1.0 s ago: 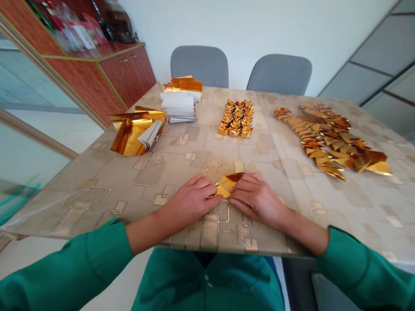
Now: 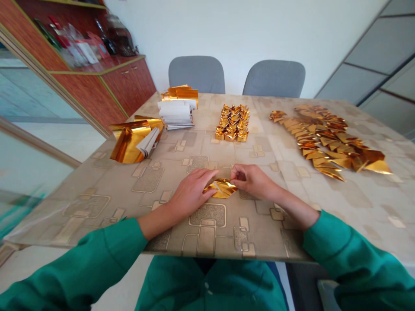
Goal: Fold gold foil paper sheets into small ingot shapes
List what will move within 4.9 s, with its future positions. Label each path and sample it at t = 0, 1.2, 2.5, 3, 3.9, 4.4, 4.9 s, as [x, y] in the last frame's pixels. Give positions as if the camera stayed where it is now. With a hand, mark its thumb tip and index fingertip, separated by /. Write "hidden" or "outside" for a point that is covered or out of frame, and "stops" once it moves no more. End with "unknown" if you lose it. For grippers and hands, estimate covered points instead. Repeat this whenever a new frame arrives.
left hand: [215, 189]/[220, 174] [214, 181]/[216, 185] [206, 203]/[215, 199] [207, 208]/[219, 197] [206, 208]/[218, 199] [205, 208]/[221, 197] [206, 205]/[221, 196]
right hand: [233, 182]/[234, 183] [237, 186]/[235, 190] [220, 186]/[222, 187] [221, 186]/[226, 185] [220, 182]/[224, 185] [225, 178]/[229, 179] [224, 187]/[227, 177]

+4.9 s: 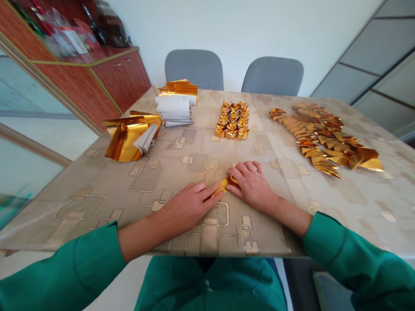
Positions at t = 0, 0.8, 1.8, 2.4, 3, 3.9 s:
gold foil paper piece: [223, 185] [225, 184] [220, 187] [220, 189] [226, 163] [225, 171]
left hand: [207, 203]/[223, 195] [203, 206]/[219, 197] [217, 192]/[212, 184] [222, 188]/[223, 182] [226, 163]/[222, 166] [224, 170]/[220, 168]
right hand: [225, 185]/[228, 175] [224, 187]/[229, 177] [228, 182]/[229, 177] [231, 179]/[233, 182] [238, 165]/[238, 172] [234, 176]/[228, 174]

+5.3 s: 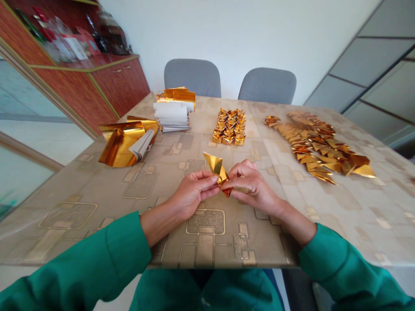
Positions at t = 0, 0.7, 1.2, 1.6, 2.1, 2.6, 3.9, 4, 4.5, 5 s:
left hand: [220, 178]/[215, 178] [226, 182]/[218, 182] [227, 184]/[219, 185] [224, 180]/[217, 180] [219, 175]/[215, 174] stops
right hand: [225, 191]/[223, 191] [223, 184]/[228, 186] [221, 187]/[229, 181] [224, 182]/[230, 186] [222, 182]/[228, 180] [224, 178]/[231, 185] [219, 186]/[226, 190] [220, 185]/[227, 190] [226, 176]/[229, 189] [231, 175]/[233, 180]

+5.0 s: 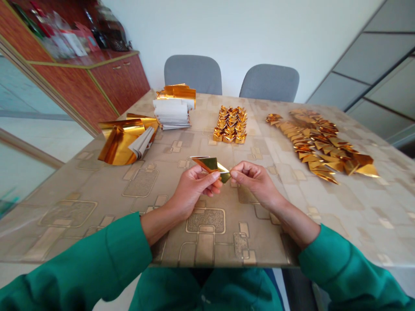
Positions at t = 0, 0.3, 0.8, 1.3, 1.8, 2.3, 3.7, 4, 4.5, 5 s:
gold foil paper piece: [214, 168] [213, 167] [224, 189] [221, 177] [221, 179] [222, 173] [224, 175] [226, 173] [224, 173] [221, 170]
left hand: [223, 174]/[217, 177] [224, 174]/[219, 175] [225, 174]/[220, 178] [218, 171]/[210, 170] [219, 175]/[215, 173] [224, 178]/[215, 179] [227, 182]/[219, 182] [229, 184]/[220, 182] [225, 179]/[218, 180] [221, 176]/[215, 175]
right hand: [231, 173]/[233, 179] [232, 171]/[233, 176] [234, 169]/[232, 167] [228, 185]/[219, 170] [227, 190]/[221, 186] [227, 173]/[234, 183] [230, 177]/[234, 186] [227, 179]/[231, 187] [227, 178]/[233, 183] [224, 180]/[231, 180]

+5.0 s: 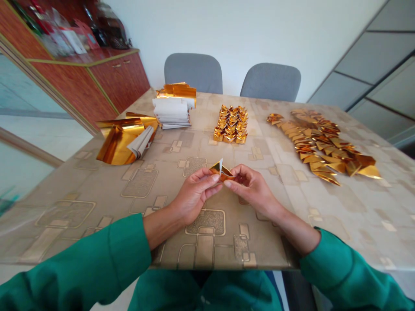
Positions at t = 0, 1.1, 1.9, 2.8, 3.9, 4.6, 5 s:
right hand: [225, 181]/[232, 181] [231, 173]/[232, 185] [231, 173]/[231, 184] [228, 175]/[233, 184] [228, 177]/[234, 179] [229, 177]/[232, 185] [230, 175]/[234, 184]

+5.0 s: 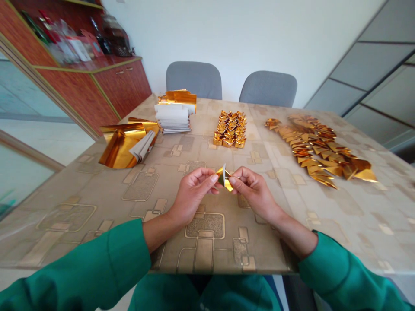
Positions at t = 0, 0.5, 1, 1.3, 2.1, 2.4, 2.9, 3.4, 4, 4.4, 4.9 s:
gold foil paper piece: [224, 178] [224, 178] [222, 179] [225, 172] [231, 186] [231, 187] [230, 201] [227, 194] [226, 191] [224, 190] [223, 188]
left hand: [221, 176]/[218, 178] [222, 179]/[214, 178] [217, 171]/[216, 175] [223, 179]/[220, 181] [228, 188]/[225, 189] [226, 190]/[225, 191] [229, 192]/[226, 196] [226, 189]/[225, 187] [229, 190]/[225, 183] [227, 187]/[225, 183] [225, 185]/[221, 181]
right hand: [230, 178]/[234, 187] [232, 177]/[233, 183] [232, 178]/[233, 183] [235, 175]/[236, 179] [234, 181]/[234, 192] [237, 183]/[246, 194] [236, 189]/[236, 196] [234, 190]/[234, 196] [232, 188]/[241, 197] [232, 187]/[240, 196] [231, 183]/[234, 193]

